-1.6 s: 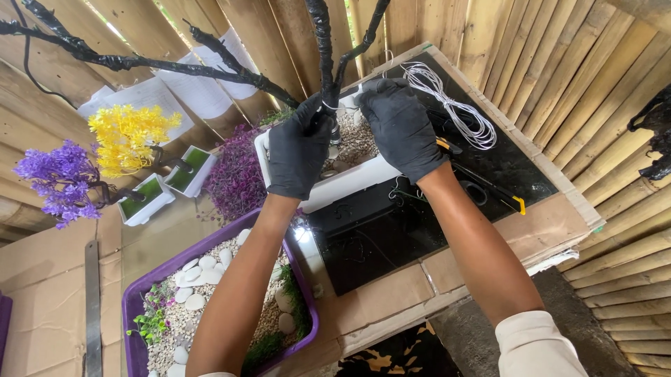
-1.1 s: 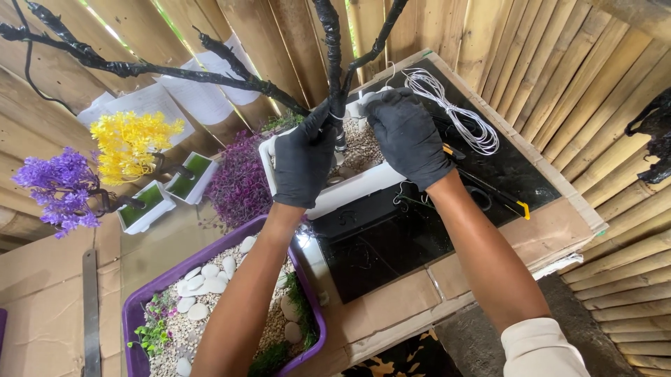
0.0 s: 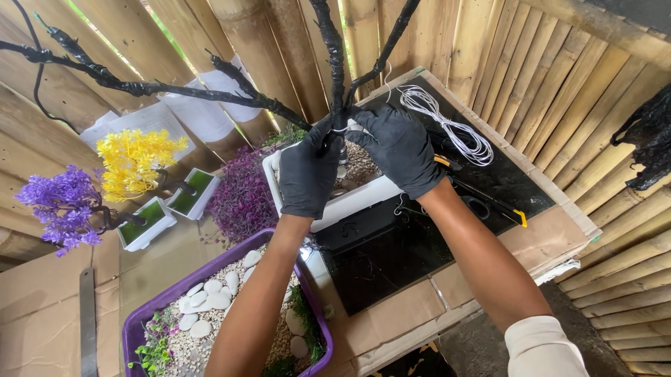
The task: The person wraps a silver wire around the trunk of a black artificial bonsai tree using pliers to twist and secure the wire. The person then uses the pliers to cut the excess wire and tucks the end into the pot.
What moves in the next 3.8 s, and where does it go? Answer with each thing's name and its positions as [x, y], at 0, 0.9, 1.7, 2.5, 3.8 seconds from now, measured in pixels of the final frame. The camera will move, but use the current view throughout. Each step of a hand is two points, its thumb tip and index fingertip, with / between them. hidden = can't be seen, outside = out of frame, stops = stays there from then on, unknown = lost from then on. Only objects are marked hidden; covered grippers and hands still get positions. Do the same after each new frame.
right hand: [352, 130]/[351, 116] [352, 128]/[355, 127] [351, 124]/[351, 119] [348, 128]/[348, 120] [354, 125]/[360, 131]

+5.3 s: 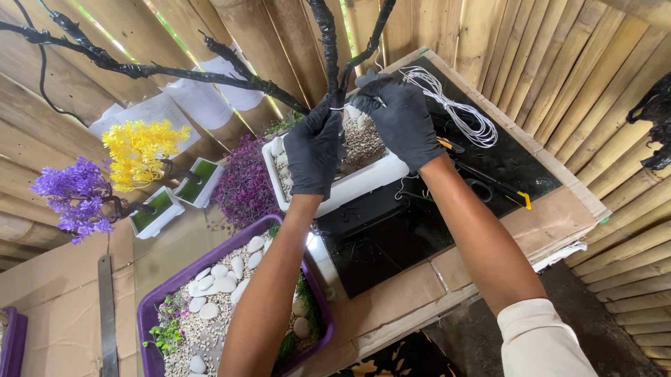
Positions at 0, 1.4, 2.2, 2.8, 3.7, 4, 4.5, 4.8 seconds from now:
short silver wire: [339, 108] [334, 109] [338, 110] [326, 95] [325, 91] hidden hidden hidden
left hand: [344, 108]/[334, 100] [338, 113]/[331, 99] [341, 100]/[333, 94] [345, 101]/[338, 96] [321, 94]/[324, 78] [339, 98]/[324, 100] [351, 107]/[313, 91] [351, 109]/[312, 96]
right hand: [352, 96]/[354, 87] [333, 105]/[337, 98] [342, 115]/[345, 104] [337, 116]/[337, 102] [328, 112]/[335, 107] [332, 112]/[328, 96] [338, 112]/[332, 91] [335, 113]/[326, 86]

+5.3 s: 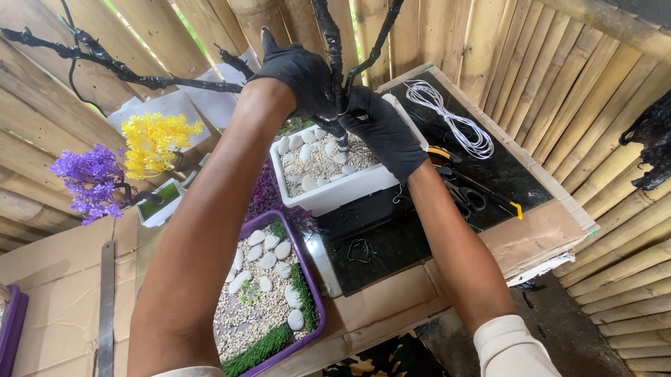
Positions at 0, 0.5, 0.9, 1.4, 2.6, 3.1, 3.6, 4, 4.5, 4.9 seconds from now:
short silver wire: hidden hidden hidden [333, 116] [317, 88] [310, 91] stops
orange and black pliers: [434, 151] [434, 151] [434, 151] [434, 151] [488, 119] [444, 108] [448, 121] [408, 119] [396, 109] [391, 105]
left hand: [343, 117]/[322, 92] [342, 103]/[325, 79] [341, 98]/[322, 90] [313, 124]/[308, 139] [325, 99]/[329, 103] [327, 98]/[318, 113] [329, 104]/[315, 126] [333, 107]/[323, 120] stops
right hand: [339, 117]/[344, 111] [343, 117]/[338, 107] [343, 114]/[343, 106] [464, 182]/[471, 182] [509, 127]/[507, 133] [455, 126]/[465, 120] [437, 129]/[435, 157] [403, 130]/[413, 137] [397, 125]/[414, 121] [394, 123]/[416, 121]

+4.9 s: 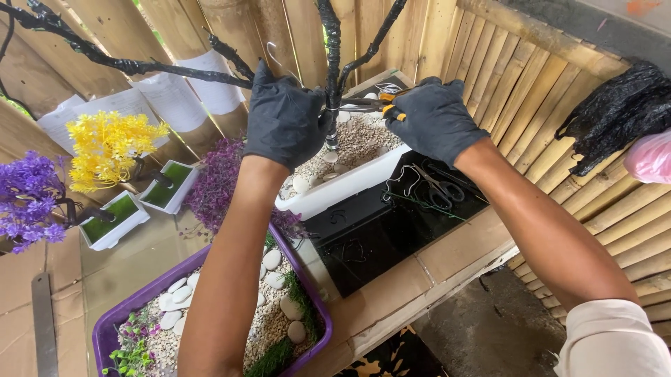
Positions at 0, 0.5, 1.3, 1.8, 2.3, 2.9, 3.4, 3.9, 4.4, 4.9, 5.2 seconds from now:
orange and black pliers: [385, 104] [384, 93] [380, 90] [381, 93] [383, 98] [384, 101] [388, 104] [392, 121] [389, 120] stops
right hand: [385, 122]/[405, 121] [390, 105]/[399, 111] [383, 107]/[400, 110] [383, 109]/[394, 107] [384, 116]/[388, 100] [390, 110]/[403, 115] [387, 121]/[396, 116] [383, 132]/[403, 134] [381, 130]/[403, 137] [380, 134]/[393, 126] [377, 133]/[390, 125]

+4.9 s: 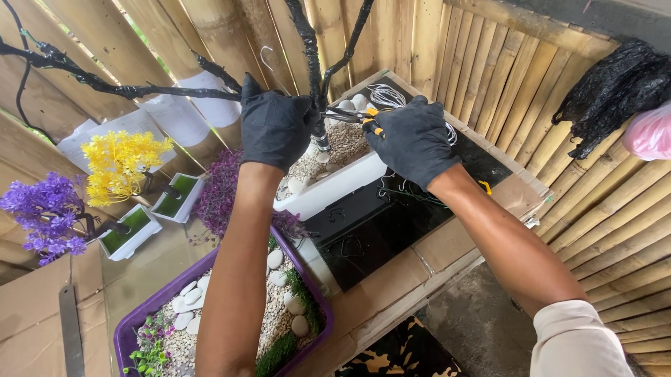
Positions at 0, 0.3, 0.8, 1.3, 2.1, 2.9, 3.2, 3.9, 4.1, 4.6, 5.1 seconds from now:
orange and black pliers: [369, 117] [368, 117] [368, 120] [367, 115] [365, 101] [364, 102] [366, 101] [365, 84] [361, 85] [347, 83] [344, 82]
left hand: [324, 116]/[314, 109] [319, 117]/[311, 116] [321, 114]/[313, 117] [322, 113]/[315, 120] [310, 108]/[308, 120] [309, 102]/[309, 119] [310, 101]/[308, 116] [307, 104]/[306, 117] stops
right hand: [366, 132]/[379, 124] [364, 131]/[377, 123] [370, 131]/[385, 125] [372, 130]/[393, 117] [369, 119]/[378, 117] [367, 115]/[379, 111] [367, 112]/[375, 110] [367, 96]/[369, 87] [364, 95]/[363, 90] [354, 93]/[343, 81] [348, 84]/[343, 77]

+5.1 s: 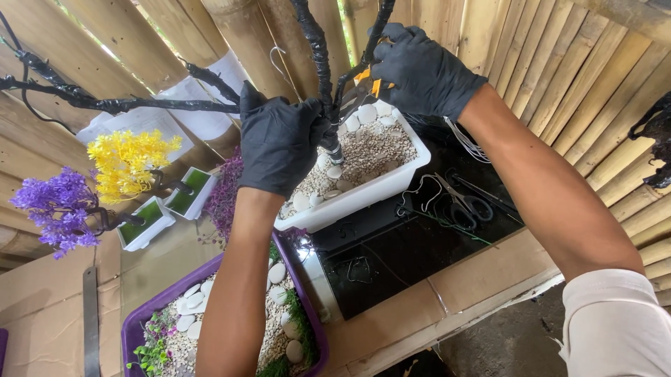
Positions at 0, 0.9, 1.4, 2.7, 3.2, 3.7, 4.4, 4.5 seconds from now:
short silver wire: [297, 92] [295, 96] [296, 95] [291, 93] [295, 94] [298, 99] [312, 121] [312, 121]
orange and black pliers: [368, 83] [366, 85] [369, 88] [373, 88] [374, 88] [375, 86] [426, 100] [439, 115]
left hand: [318, 115]/[317, 121] [320, 117]/[322, 113] [320, 116]/[324, 119] [315, 106]/[325, 119] [318, 96]/[322, 72] [319, 130]/[329, 103] [306, 133]/[306, 124] [311, 134]/[307, 126]
right hand: [372, 86]/[368, 77] [372, 75]/[356, 73] [378, 80]/[362, 77] [382, 73]/[365, 77] [379, 73]/[381, 80] [383, 65]/[376, 74] [440, 89]/[435, 88] [443, 111]/[438, 97]

